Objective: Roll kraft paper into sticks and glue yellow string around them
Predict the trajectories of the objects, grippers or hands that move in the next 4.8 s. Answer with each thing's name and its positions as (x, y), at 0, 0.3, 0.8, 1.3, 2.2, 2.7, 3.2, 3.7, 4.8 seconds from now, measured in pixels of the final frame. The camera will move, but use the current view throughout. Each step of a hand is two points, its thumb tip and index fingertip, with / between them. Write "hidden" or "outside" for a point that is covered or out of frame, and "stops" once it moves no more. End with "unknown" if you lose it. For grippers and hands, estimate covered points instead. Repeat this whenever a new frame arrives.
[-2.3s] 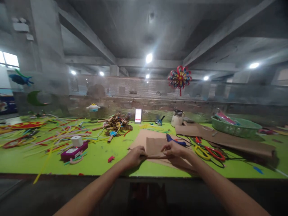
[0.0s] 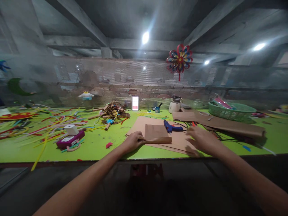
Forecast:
right hand: (186, 139)/(186, 141) (154, 143)/(153, 144) (156, 140)/(156, 143) (158, 139)/(159, 142) (160, 140)/(160, 143) (161, 139)/(163, 143) (161, 141)/(163, 145) stops

